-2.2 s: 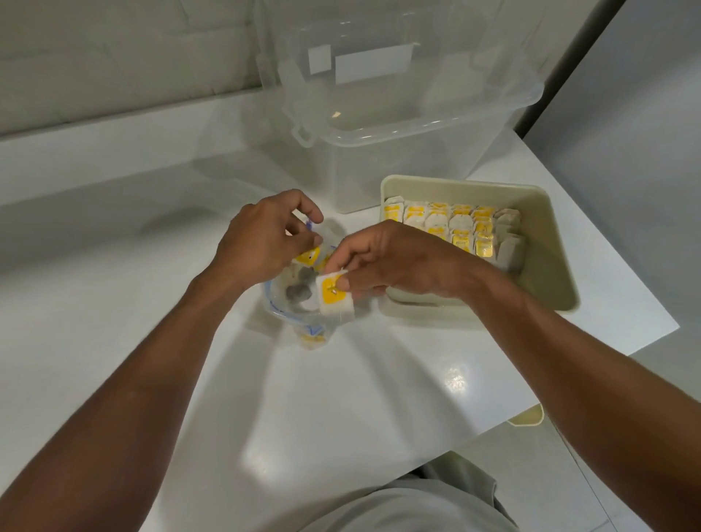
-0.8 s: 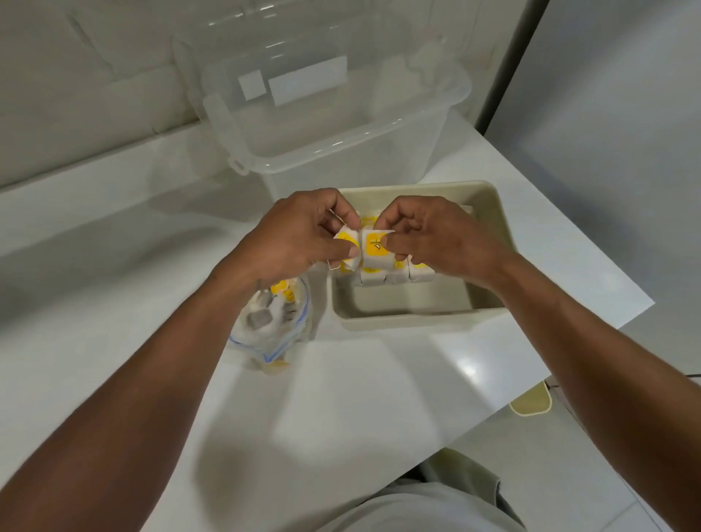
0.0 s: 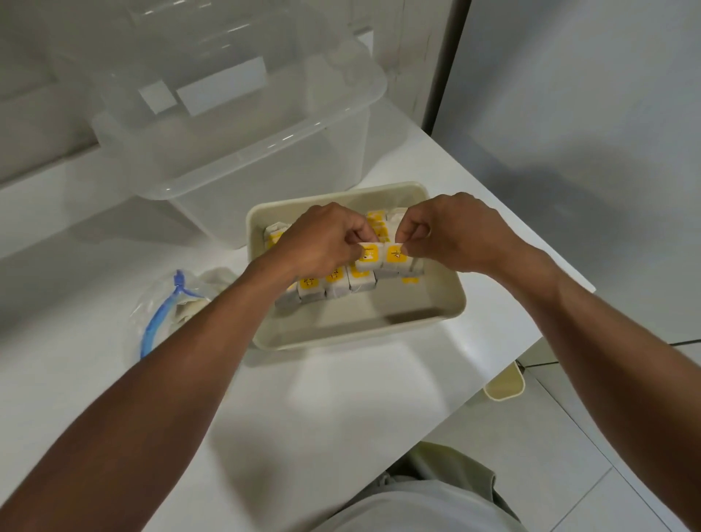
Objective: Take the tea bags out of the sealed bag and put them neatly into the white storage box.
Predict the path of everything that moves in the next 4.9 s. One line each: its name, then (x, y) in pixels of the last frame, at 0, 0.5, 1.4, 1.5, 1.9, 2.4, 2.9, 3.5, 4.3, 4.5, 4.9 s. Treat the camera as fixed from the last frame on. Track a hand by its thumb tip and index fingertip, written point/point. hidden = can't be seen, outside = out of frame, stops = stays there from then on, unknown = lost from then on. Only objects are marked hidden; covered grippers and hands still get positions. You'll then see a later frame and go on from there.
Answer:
white tea bag with yellow tag: (396, 258) (418, 275) (406, 271) (404, 273) (402, 272) hidden hidden (396, 265) stops
white tea bag with yellow tag: (368, 257) (388, 278) (383, 272) stops
left hand: (358, 253)/(376, 247) (379, 271)/(387, 264) (386, 274)/(362, 236) (386, 280)/(359, 232) (387, 279)/(357, 231) (388, 280)/(354, 240) (332, 274)/(308, 246) (200, 312)/(180, 310) (199, 374)/(193, 346) (210, 368)/(213, 351) (217, 365)/(208, 365)
right hand: (404, 244)/(401, 242) (430, 244)/(434, 247) (424, 239)/(423, 244) (413, 251)/(417, 253) (407, 253)/(411, 251) (388, 263)/(401, 254) (329, 266)/(338, 263) (218, 298)/(236, 293) (221, 378)/(229, 349) (224, 369)/(225, 362) (240, 365)/(246, 357)

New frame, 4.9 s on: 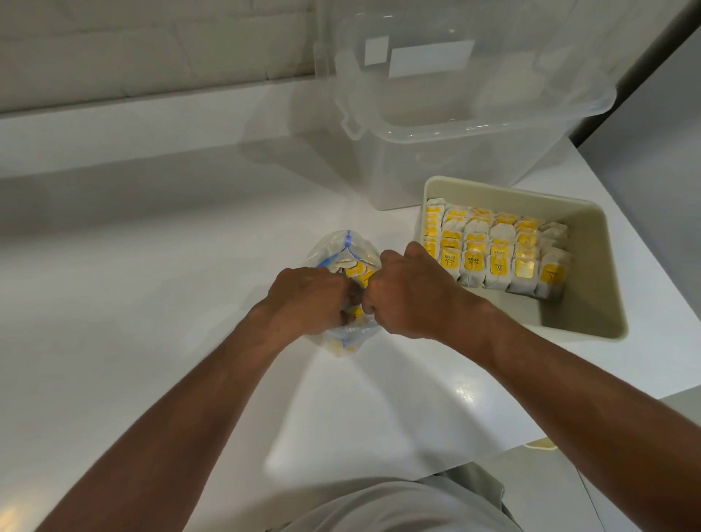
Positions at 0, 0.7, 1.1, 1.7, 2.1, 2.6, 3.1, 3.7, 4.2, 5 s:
white tea bag with yellow tag: hidden hidden hidden hidden hidden (374, 267) (384, 243) (378, 246) (396, 251) (383, 256)
white tea bag with yellow tag: hidden hidden hidden hidden hidden hidden (368, 288) (361, 280) (363, 262) (346, 263)
left hand: (359, 305)/(349, 303) (338, 286)/(340, 282) (352, 302)/(335, 312) (361, 290)/(354, 286) (371, 294)/(362, 295) (355, 272)/(353, 277) (369, 280)/(359, 273) (352, 279)/(359, 276) (351, 255)/(357, 262) (341, 264)/(360, 247)
right hand: (380, 312)/(387, 308) (367, 263)/(373, 263) (396, 282)/(398, 282) (381, 284)/(383, 277) (386, 281)/(392, 284) (372, 255)/(375, 247) (382, 233)/(382, 231) (380, 255)/(396, 244) (394, 259)/(381, 247) (386, 249)/(389, 245)

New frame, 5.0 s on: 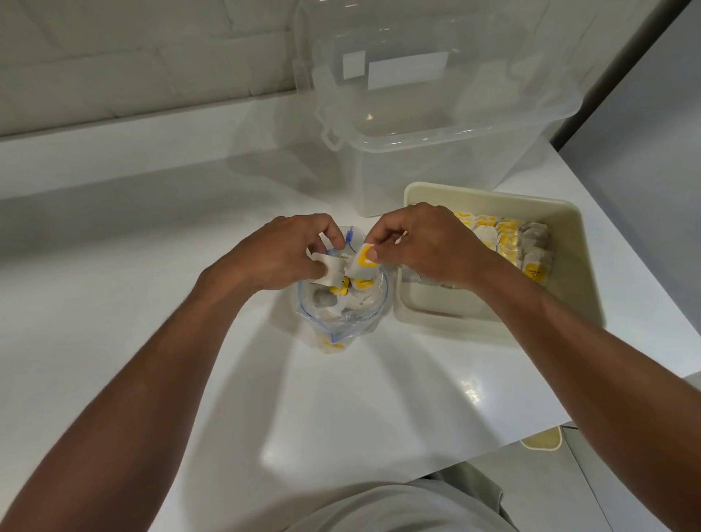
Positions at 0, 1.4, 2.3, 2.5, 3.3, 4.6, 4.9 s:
white tea bag with yellow tag: (364, 261) (422, 238) (458, 272) (456, 275) (439, 283) (436, 277) (436, 285)
white tea bag with yellow tag: (329, 270) (375, 226) (427, 263) (423, 262) (411, 281) (407, 286) (413, 291)
left hand: (324, 271)/(342, 253) (370, 213)/(391, 198) (428, 246)/(446, 246) (424, 247)/(439, 247) (426, 239)/(426, 246) (418, 278)/(418, 241) (453, 269)/(446, 240)
right hand: (366, 254)/(368, 250) (428, 226)/(430, 225) (470, 269)/(464, 265) (466, 273)/(458, 271) (439, 267)/(442, 258) (433, 288)/(455, 261) (445, 269)/(459, 252)

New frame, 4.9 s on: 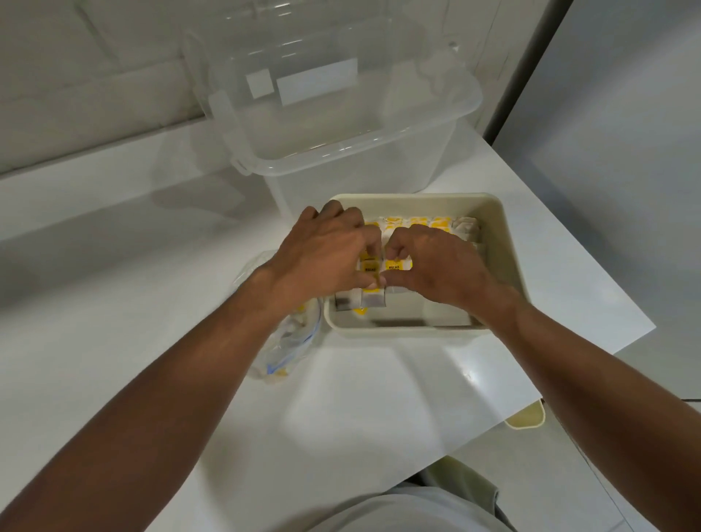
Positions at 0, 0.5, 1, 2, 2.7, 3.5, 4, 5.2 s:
white tea bag with yellow tag: hidden hidden hidden hidden (269, 303) (288, 305) (292, 304) (285, 307)
white tea bag with yellow tag: hidden hidden hidden hidden hidden hidden (269, 319) (256, 289)
left hand: (380, 281)/(371, 251) (321, 286)/(316, 254) (258, 320)/(279, 300) (251, 318)/(249, 322) (257, 319)/(265, 308) (291, 325)/(287, 313) (263, 344)/(264, 320) (250, 297)/(250, 272)
right hand: (376, 280)/(389, 260) (353, 284)/(359, 271) (301, 298)/(283, 294) (266, 319)/(254, 317) (274, 300)/(279, 295) (284, 299)/(283, 291) (291, 294)/(288, 297) (290, 303)/(288, 298)

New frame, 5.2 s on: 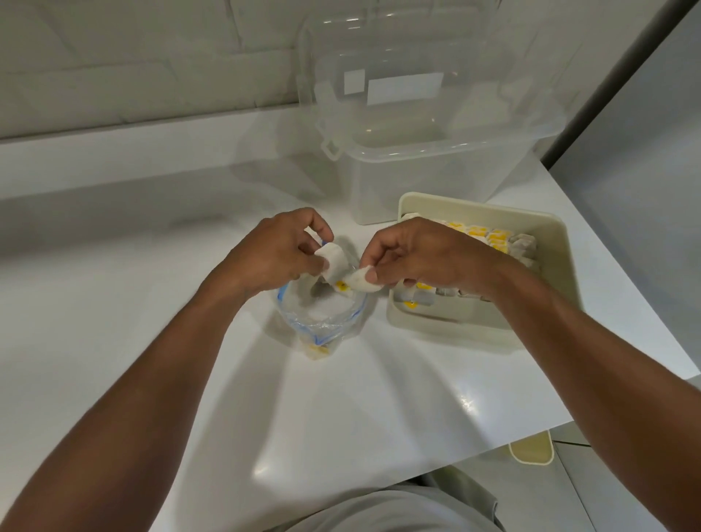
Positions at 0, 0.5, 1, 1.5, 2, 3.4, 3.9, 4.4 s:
white tea bag with yellow tag: (363, 280) (369, 270) (410, 261) (486, 287) (496, 303) (480, 290) hidden hidden
white tea bag with yellow tag: (333, 261) (342, 265) (382, 247) (443, 272) (458, 302) (453, 287) stops
left hand: (325, 267)/(331, 244) (350, 257)/(355, 247) (374, 240)/(392, 232) (432, 258)/(442, 259) (455, 285)/(462, 282) (461, 287)/(448, 258) (469, 273)/(458, 253) (392, 250)/(400, 244)
right hand: (369, 277)/(366, 272) (371, 259)/(370, 250) (413, 251)/(410, 245) (474, 280)/(480, 275) (485, 295)/(489, 289) (468, 296)/(475, 281) (460, 282)/(474, 281) (410, 272)/(417, 263)

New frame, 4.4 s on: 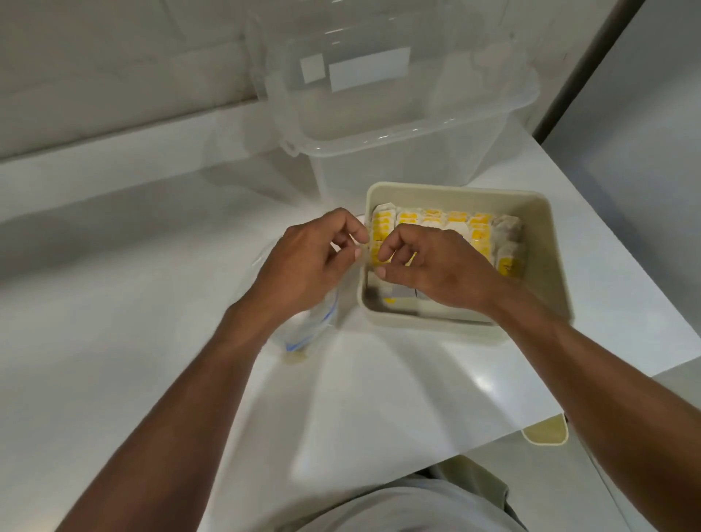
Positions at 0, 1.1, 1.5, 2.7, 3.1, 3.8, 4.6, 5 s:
white tea bag with yellow tag: hidden hidden hidden (310, 285) (316, 252) (317, 260) (335, 274) (337, 268)
white tea bag with yellow tag: hidden hidden hidden hidden hidden (296, 272) (317, 300) (328, 311)
left hand: (354, 249)/(361, 242) (293, 327)/(286, 334) (303, 326)/(298, 335) (304, 291)/(293, 282) (304, 322)/(305, 329) (323, 298)/(315, 281) (308, 298)/(305, 292) (308, 309)/(311, 303)
right hand: (375, 270)/(383, 260) (314, 308)/(325, 302) (327, 309)/(336, 306) (311, 284)/(310, 271) (319, 252)/(311, 246) (324, 263)/(315, 259) (327, 258)/(331, 256) (331, 249)/(331, 253)

